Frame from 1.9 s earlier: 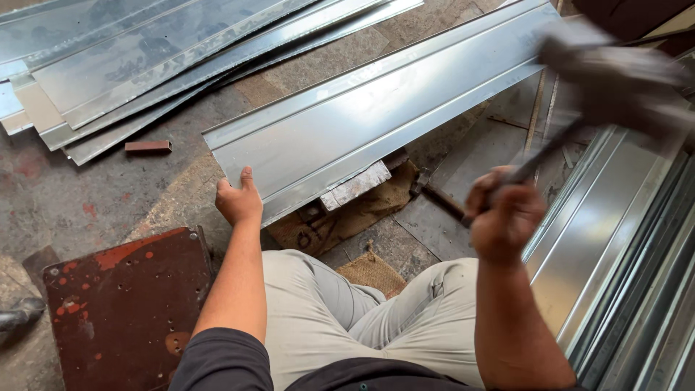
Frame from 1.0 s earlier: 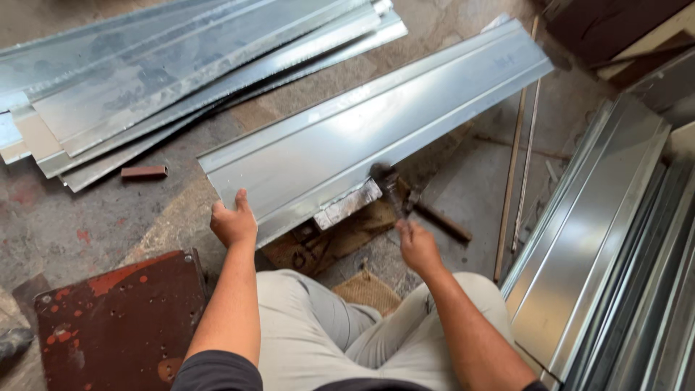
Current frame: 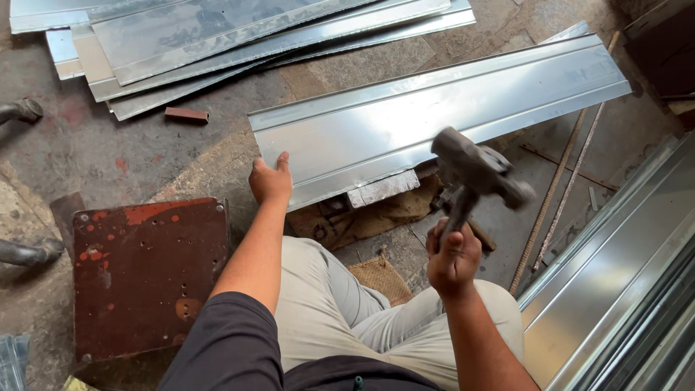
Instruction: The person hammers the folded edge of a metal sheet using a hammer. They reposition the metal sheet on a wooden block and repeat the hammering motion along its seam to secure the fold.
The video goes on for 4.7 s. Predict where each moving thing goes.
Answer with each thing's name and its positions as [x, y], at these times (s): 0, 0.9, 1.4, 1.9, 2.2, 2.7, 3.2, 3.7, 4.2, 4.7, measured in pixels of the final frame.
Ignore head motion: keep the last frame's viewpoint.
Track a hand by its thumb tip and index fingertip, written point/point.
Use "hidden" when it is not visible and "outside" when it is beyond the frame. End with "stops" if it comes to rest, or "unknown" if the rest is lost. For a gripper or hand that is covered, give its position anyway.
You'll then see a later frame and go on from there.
ball-peen hammer with steel handle: [468, 195] [389, 196] [411, 197] [520, 252] [451, 160] [424, 180] [402, 198] [478, 202] [556, 204] [506, 164]
right hand: [447, 240]/[433, 239] [401, 226]/[407, 240] [411, 232]/[414, 239] [456, 243]/[449, 236] [447, 210]/[436, 222] [428, 214]/[429, 228] [418, 225]/[421, 236] [446, 200]/[447, 192] [505, 213]/[500, 203] [474, 194]/[470, 193]

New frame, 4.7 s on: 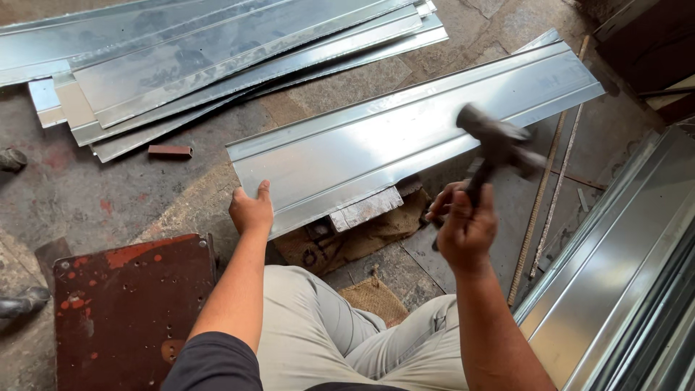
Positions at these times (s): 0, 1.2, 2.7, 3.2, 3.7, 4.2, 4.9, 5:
long galvanized metal sheet: [415, 131] [403, 133] [364, 163] [385, 158] [389, 158] [388, 154] [367, 146] [368, 143]
ball-peen hammer with steel handle: [483, 172] [506, 189] [446, 284] [443, 284] [436, 278] [440, 283] [432, 262] [432, 246]
left hand: [266, 181]/[248, 194] [264, 181]/[246, 192] [194, 208]/[165, 221] [223, 236]/[185, 217] [293, 266]/[271, 219] [284, 247]/[285, 220] [265, 235]/[285, 212] [265, 234]/[288, 213]
right hand: [455, 202]/[452, 201] [462, 210]/[456, 206] [435, 275]/[434, 290] [433, 277]/[433, 293] [426, 277]/[429, 292] [430, 281]/[432, 296] [421, 272]/[425, 284] [422, 261]/[426, 273]

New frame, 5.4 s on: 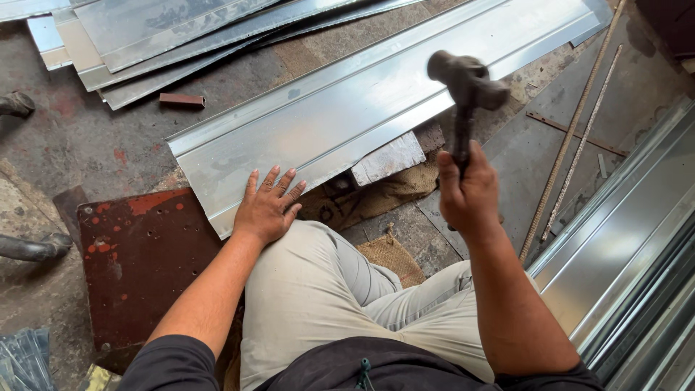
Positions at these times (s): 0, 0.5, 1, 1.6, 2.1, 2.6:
long galvanized metal sheet: [384, 103] [389, 101] [406, 88] [395, 102] [360, 130] [352, 138]
ball-peen hammer with steel handle: [463, 125] [363, 133] [358, 134] [361, 143] [368, 168] [377, 184]
left hand: [299, 209]/[304, 184] [302, 207]/[296, 184] [271, 89]/[240, 75] [249, 112]/[236, 127] [217, 165]/[208, 170] [230, 181]/[218, 171]
right hand: [440, 159]/[446, 170] [370, 152]/[378, 144] [368, 154]/[375, 138] [369, 166]/[377, 151] [372, 188]/[384, 181] [475, 150]/[476, 142]

